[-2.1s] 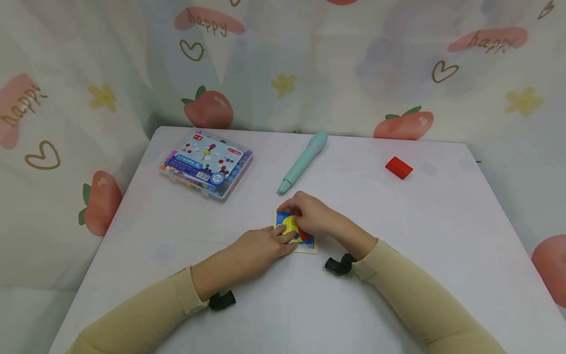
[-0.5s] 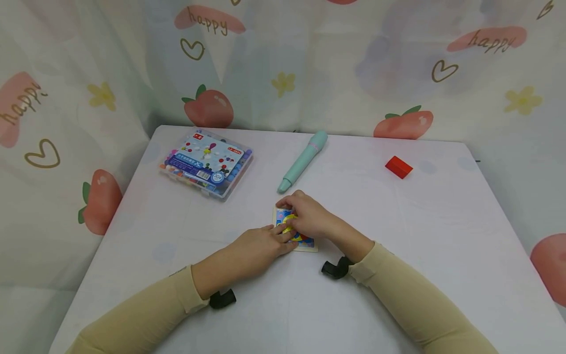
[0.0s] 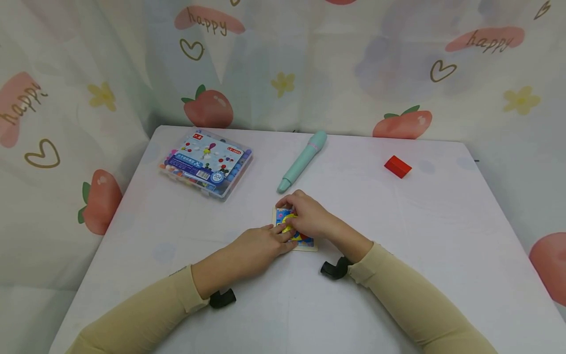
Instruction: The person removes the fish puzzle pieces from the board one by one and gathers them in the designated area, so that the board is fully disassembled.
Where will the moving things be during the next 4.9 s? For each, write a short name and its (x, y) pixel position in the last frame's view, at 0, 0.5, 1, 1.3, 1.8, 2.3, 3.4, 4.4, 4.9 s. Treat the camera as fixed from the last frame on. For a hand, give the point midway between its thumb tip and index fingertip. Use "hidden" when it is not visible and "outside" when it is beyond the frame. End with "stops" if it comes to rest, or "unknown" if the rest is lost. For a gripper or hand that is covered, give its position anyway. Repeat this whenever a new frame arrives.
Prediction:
blue and yellow corner puzzle piece: (283, 215) (282, 215) (282, 216) (283, 215) (289, 214) (318, 203) (336, 195) stops
right hand: (292, 214) (292, 213) (292, 213) (293, 209) (300, 208) (328, 196) (346, 189) stops

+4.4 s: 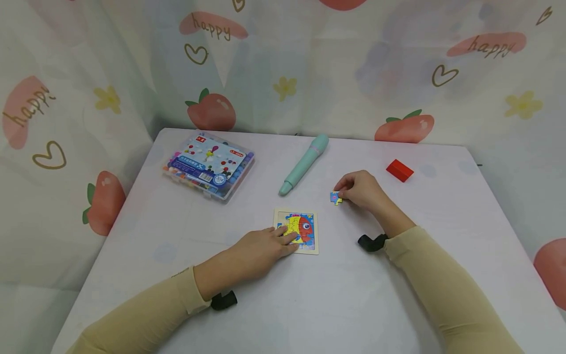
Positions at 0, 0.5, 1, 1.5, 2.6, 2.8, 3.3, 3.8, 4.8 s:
right hand: (347, 193) (346, 190) (323, 200) (302, 216) (301, 218) (302, 216) (302, 216) (302, 214) (314, 212)

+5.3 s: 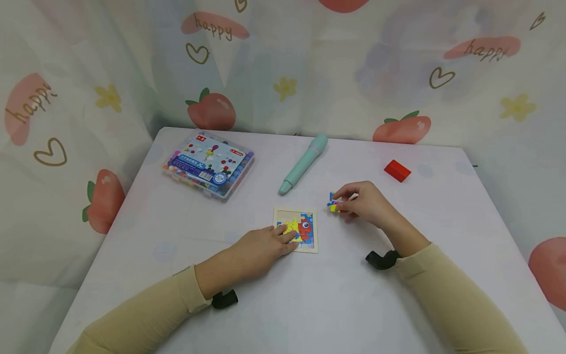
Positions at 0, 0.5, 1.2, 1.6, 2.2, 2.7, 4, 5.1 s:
yellow, red and blue edge puzzle piece: (336, 206) (357, 199) (359, 201) (359, 200) (359, 200) hidden (360, 202) (360, 202)
right hand: (344, 203) (365, 196) (367, 197) (367, 197) (366, 198) (353, 198) (314, 224) (313, 219)

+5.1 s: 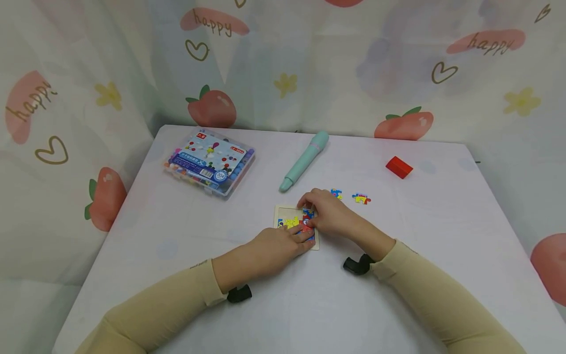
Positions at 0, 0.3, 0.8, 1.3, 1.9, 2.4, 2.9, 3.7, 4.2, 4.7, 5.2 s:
red and blue corner puzzle piece: (308, 213) (307, 213) (305, 213) (307, 215) (332, 211) (371, 206) (385, 205) stops
right hand: (314, 217) (313, 217) (312, 213) (315, 213) (340, 207) (377, 201) (392, 200) (394, 199) (395, 199) (392, 192) (374, 190)

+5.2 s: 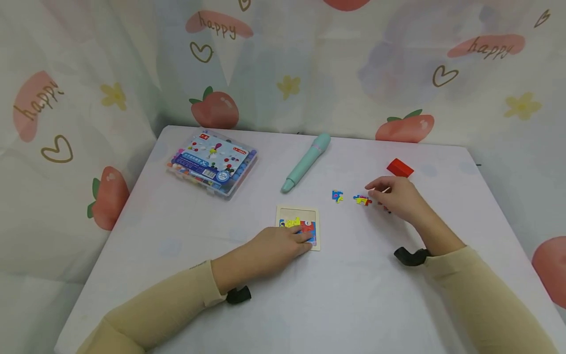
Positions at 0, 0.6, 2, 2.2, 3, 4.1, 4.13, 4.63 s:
fish tail puzzle piece: (284, 223) (284, 223) (284, 225) (284, 225) (285, 226) (287, 224) (287, 224) (306, 216)
left hand: (313, 251) (291, 237) unknown
right hand: (375, 192) (320, 212) (294, 226) (295, 225) (295, 223) (297, 220) (298, 220) (316, 213)

